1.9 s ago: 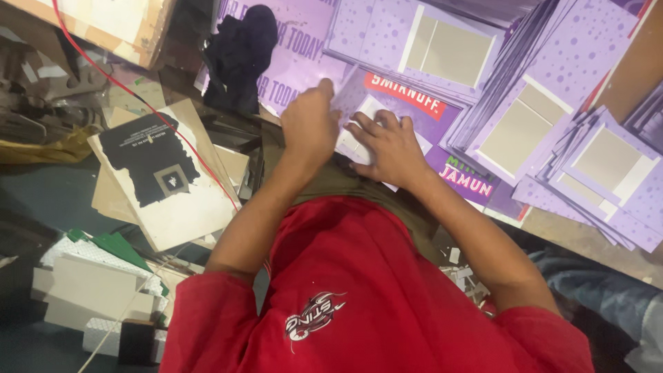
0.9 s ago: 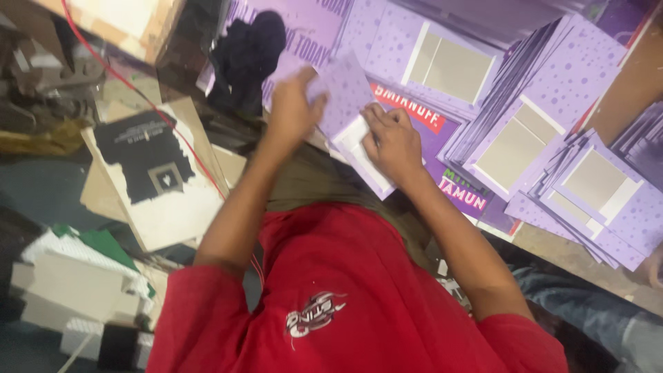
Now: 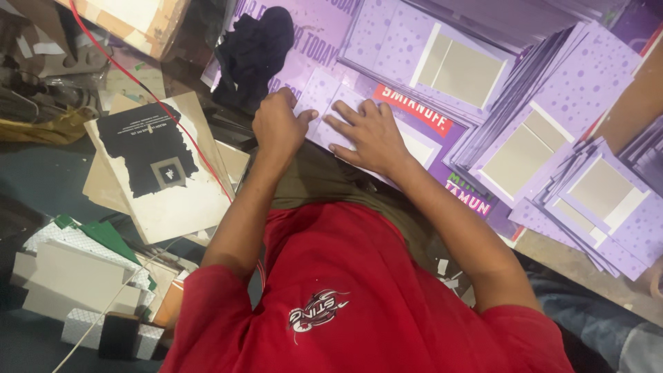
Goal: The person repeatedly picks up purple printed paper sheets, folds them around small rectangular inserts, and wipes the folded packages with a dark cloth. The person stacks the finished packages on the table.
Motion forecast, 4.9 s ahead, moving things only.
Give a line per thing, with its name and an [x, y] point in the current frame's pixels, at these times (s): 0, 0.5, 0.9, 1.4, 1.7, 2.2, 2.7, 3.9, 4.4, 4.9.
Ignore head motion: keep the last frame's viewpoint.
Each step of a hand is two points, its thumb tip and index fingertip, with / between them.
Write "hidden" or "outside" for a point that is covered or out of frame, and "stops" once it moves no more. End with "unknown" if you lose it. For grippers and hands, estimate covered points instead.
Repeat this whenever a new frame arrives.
purple dotted card with white panel: [365, 128] [365, 126] [365, 122] [365, 124] [366, 126] [368, 131] [368, 130] [367, 131] [376, 126] [441, 58]
left hand: [313, 113]/[290, 105] [318, 109]/[308, 97] [316, 107]/[305, 94] [313, 111]/[306, 102] [312, 111]/[302, 100] [310, 110]/[305, 101] [313, 110]/[307, 101] [314, 107]/[305, 100] [322, 98]/[316, 79] [389, 26]/outside
right hand: [333, 148]/[327, 114] [332, 132]/[330, 107] [335, 122]/[335, 94] [341, 111]/[339, 91] [339, 115]/[336, 97] [334, 124]/[328, 105] [333, 140]/[326, 121] [325, 153]/[319, 135] [344, 150]/[328, 133] [439, 114]/[449, 87]

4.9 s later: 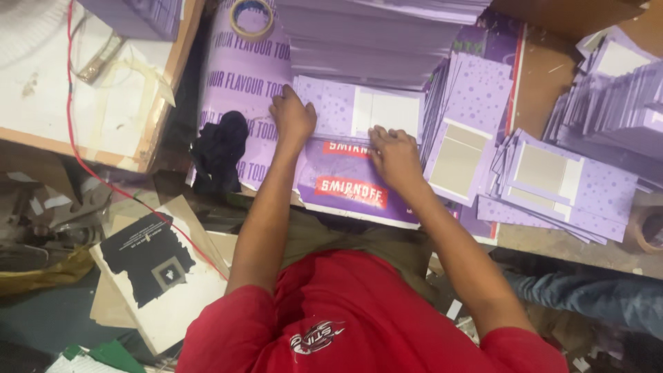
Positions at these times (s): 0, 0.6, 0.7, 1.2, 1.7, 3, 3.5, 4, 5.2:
stack of purple dotted cards: [357, 117] [324, 146] [324, 151] [321, 150] [335, 163] [306, 148] [338, 97] outside hidden
left hand: [312, 101]/[288, 87] [280, 163]/[268, 141] [282, 164]/[267, 140] [288, 154]/[270, 135] [335, 175]/[341, 141] [261, 164]/[233, 142] outside outside [407, 203]/[403, 156]
right hand: [371, 151]/[370, 129] [370, 158]/[422, 111] [357, 163]/[374, 133] [360, 157]/[378, 139] [334, 183]/[339, 153] [357, 146]/[386, 123] outside outside [407, 200]/[396, 200]

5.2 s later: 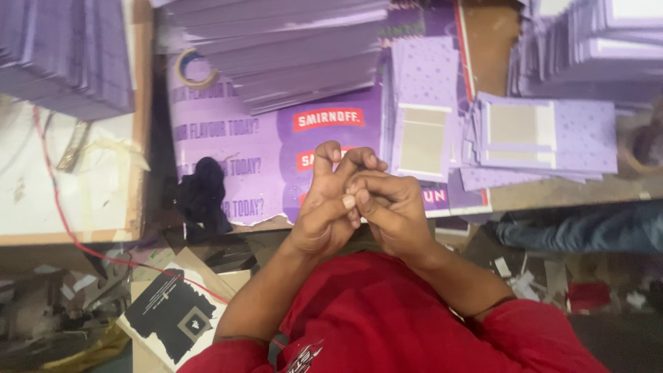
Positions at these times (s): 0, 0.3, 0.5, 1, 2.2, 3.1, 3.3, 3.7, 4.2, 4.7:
purple dotted card with grey panel: [425, 110] [425, 110] [420, 101] [416, 100] [414, 107] [318, 170] [303, 170] [298, 178] stops
left hand: [355, 196]/[341, 152] [389, 180]/[373, 152] [394, 132]/[373, 118] [419, 130]/[383, 121] [406, 123]/[381, 110] [303, 167]/[306, 146] [309, 170]/[297, 139] [320, 178]/[303, 152] stops
right hand: [361, 192]/[351, 195] [448, 129]/[447, 128] [433, 121]/[455, 115] [420, 131]/[434, 128] [418, 131]/[432, 123] [368, 169]/[369, 153] [347, 171]/[359, 163] [332, 154]/[344, 129] [336, 178]/[351, 146] [333, 167]/[345, 146]

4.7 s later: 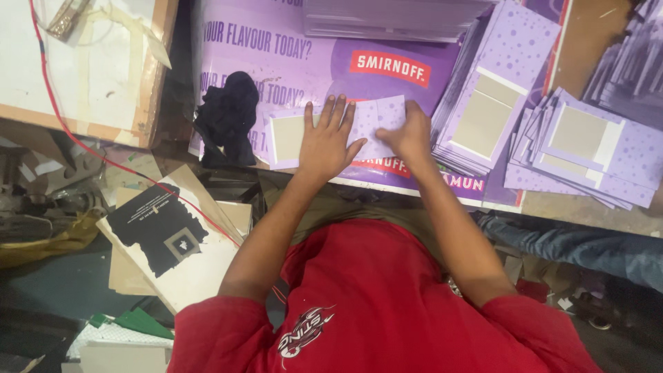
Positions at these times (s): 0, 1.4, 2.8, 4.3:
purple dotted card with grey panel: [337, 133] [339, 136] [329, 125] [362, 133]
left hand: [363, 140]/[349, 103] [365, 141]/[352, 104] [349, 128]/[348, 106] [357, 136]/[323, 124]
right hand: [376, 130]/[396, 110] [375, 104]/[387, 102] [369, 134]/[366, 111] [370, 92]/[371, 71]

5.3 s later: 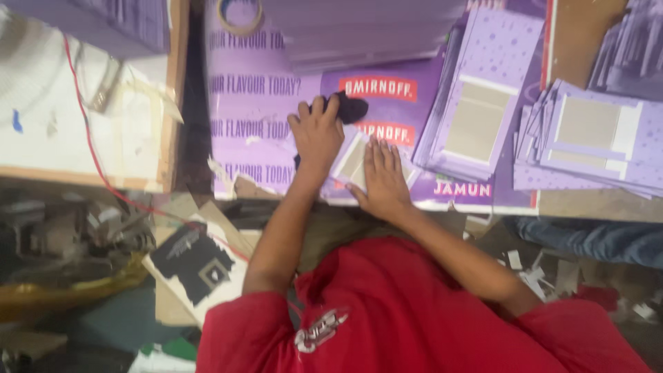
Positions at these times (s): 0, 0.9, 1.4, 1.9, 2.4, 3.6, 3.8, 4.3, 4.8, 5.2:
dark cloth: [331, 116] [231, 120] [313, 134] [252, 102] [352, 146] [209, 115] [201, 107] stops
purple dotted card with grey panel: [354, 155] [306, 160] [287, 150] [312, 153] [307, 154] [282, 135] [309, 99] [332, 89] stops
purple dotted card with grey panel: [489, 93] [489, 93] [489, 93] [489, 93] [489, 93] [489, 93] [489, 93] [489, 93] [477, 78] [477, 75]
left hand: [334, 120]/[331, 99] [219, 128]/[208, 119] [341, 151]/[335, 129] [270, 106]/[258, 92] [364, 172]/[370, 160] [223, 120]/[216, 109] [220, 118]/[214, 107] [224, 113]/[217, 101] stops
right hand: [347, 183]/[371, 141] [354, 176]/[356, 131] [352, 171]/[350, 151] [368, 174]/[376, 152] [370, 177]/[384, 149] [363, 136]/[340, 111] [350, 128]/[345, 89] [379, 104]/[377, 72] [442, 78]/[518, 58] [439, 72]/[511, 58]

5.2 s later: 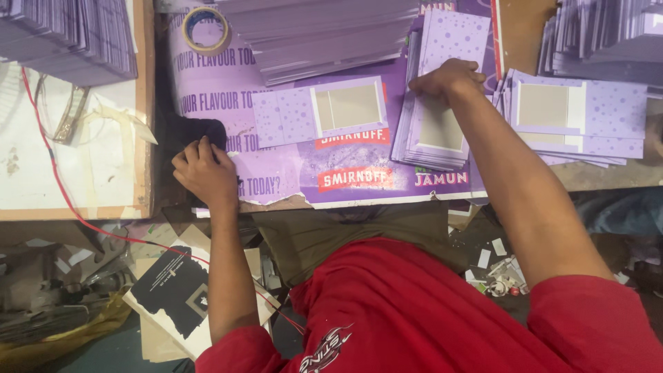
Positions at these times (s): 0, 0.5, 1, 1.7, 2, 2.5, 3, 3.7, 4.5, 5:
dark cloth: [194, 143] [197, 144] [194, 166] [194, 166] [194, 166] [194, 166] [194, 166] [194, 166] [267, 185] [282, 204]
purple dotted card with grey panel: [449, 88] [464, 88] [462, 97] [459, 119] [461, 120] [460, 125] [522, 122] [317, 182] [299, 192] [299, 191]
purple dotted card with grey and white panel: hidden hidden hidden [448, 118] [448, 117] [453, 106] [430, 99] [437, 98] stops
left hand: [213, 149]/[205, 139] [217, 150]/[206, 140] [452, 137]/[450, 108] [445, 158]/[451, 122] [449, 155]/[451, 120] [445, 158]/[442, 122] [426, 117]/[410, 82] [235, 177]/[204, 177] [303, 172]/[286, 153] [301, 168]/[293, 162]
right hand: [413, 89]/[476, 70] [440, 91]/[479, 73] [459, 106]/[470, 74] [443, 149]/[474, 98] [456, 146]/[471, 101] [458, 144]/[455, 103] [519, 151]/[510, 108] [366, 188]/[364, 168] [347, 188]/[351, 178] [346, 187]/[349, 179]

